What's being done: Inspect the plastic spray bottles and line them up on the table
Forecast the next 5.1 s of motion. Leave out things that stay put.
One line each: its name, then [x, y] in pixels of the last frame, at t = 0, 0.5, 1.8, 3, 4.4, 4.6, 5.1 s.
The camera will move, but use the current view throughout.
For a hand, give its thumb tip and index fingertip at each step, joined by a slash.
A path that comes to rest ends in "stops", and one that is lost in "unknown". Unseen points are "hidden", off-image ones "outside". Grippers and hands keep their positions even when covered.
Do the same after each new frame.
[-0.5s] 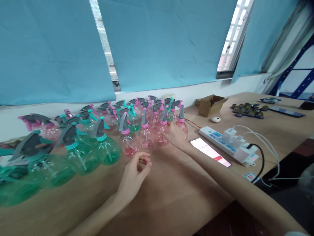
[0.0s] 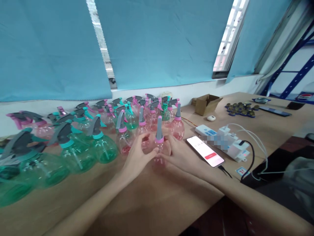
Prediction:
pink spray bottle with grey trigger head: [159, 147] [107, 175] [86, 178] stops
left hand: [156, 147]/[150, 135] [118, 156]/[118, 143] [102, 163]/[106, 153] [103, 163]/[105, 156] [100, 165]/[103, 157] [101, 165]/[102, 158] [101, 166]/[101, 160]
right hand: [158, 153]/[162, 142] [102, 195]/[119, 166] [136, 187]/[136, 167] [137, 184]/[137, 167] unknown

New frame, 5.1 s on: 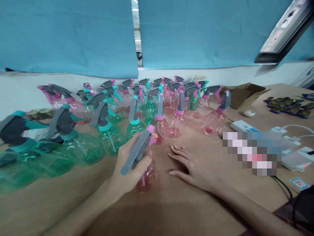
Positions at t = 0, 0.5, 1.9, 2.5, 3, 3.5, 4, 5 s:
pink spray bottle with grey trigger head: [143, 168] [143, 167] [144, 166] [150, 158] [151, 159] [150, 162] stops
left hand: [148, 154]/[149, 148] [148, 154]/[146, 154] [148, 151]/[150, 145] [154, 146]/[156, 140] [156, 145]/[155, 146] [153, 147]/[154, 142] [153, 146]/[156, 136] [155, 145]/[153, 142]
right hand: [173, 174]/[169, 154] [173, 174]/[169, 155] [172, 181]/[166, 156] [179, 182]/[168, 157] [179, 182]/[168, 157] unknown

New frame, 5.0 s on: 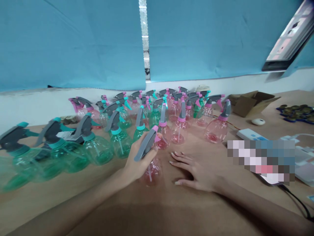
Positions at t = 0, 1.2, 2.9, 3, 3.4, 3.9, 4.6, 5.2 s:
pink spray bottle with grey trigger head: [151, 162] [151, 162] [180, 167] [193, 161] [204, 136] [202, 127] [199, 123] [198, 124]
left hand: [157, 147]/[155, 144] [155, 148]/[156, 145] [183, 181]/[175, 149] [184, 183]/[176, 152] [178, 170]/[182, 154] [183, 166]/[190, 153] [191, 160]/[196, 150] [208, 168]/[199, 148]

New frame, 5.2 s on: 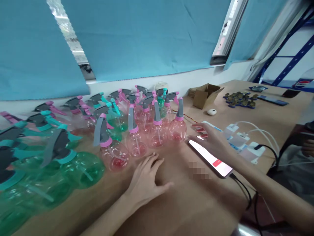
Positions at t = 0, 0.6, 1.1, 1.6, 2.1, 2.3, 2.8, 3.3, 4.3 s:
pink spray bottle with grey trigger head: [178, 126] [184, 125] [190, 124] [152, 187] outside outside outside outside outside
left hand: [171, 185]/[162, 160] [167, 185]/[164, 161] [154, 183]/[158, 168] [128, 209]/[120, 176] outside/[63, 206] outside/[64, 210] [57, 235]/outside [63, 233]/[68, 218] [67, 233]/[65, 217]

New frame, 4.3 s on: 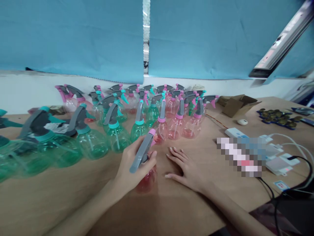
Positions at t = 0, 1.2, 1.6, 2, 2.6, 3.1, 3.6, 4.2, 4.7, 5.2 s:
pink spray bottle with grey trigger head: [146, 169] [145, 169] [145, 170] [143, 169] [143, 160] stops
left hand: [154, 152]/[154, 144] [153, 156]/[155, 141] [150, 159]/[155, 142] [148, 160]/[154, 152] [148, 151]/[153, 135] [149, 152]/[153, 136] [148, 151]/[152, 137] [148, 152]/[151, 138] [148, 150]/[151, 140] [148, 149]/[151, 141]
right hand: [168, 178]/[167, 155] [168, 170]/[166, 155] [168, 170]/[166, 155] [168, 170]/[166, 155] [158, 173]/[155, 158] [158, 173]/[153, 158] [159, 172]/[153, 157] stops

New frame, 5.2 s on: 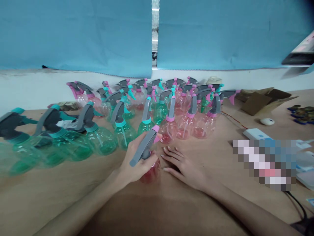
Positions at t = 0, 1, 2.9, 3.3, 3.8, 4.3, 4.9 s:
left hand: [154, 151]/[158, 143] [155, 150]/[157, 136] unknown

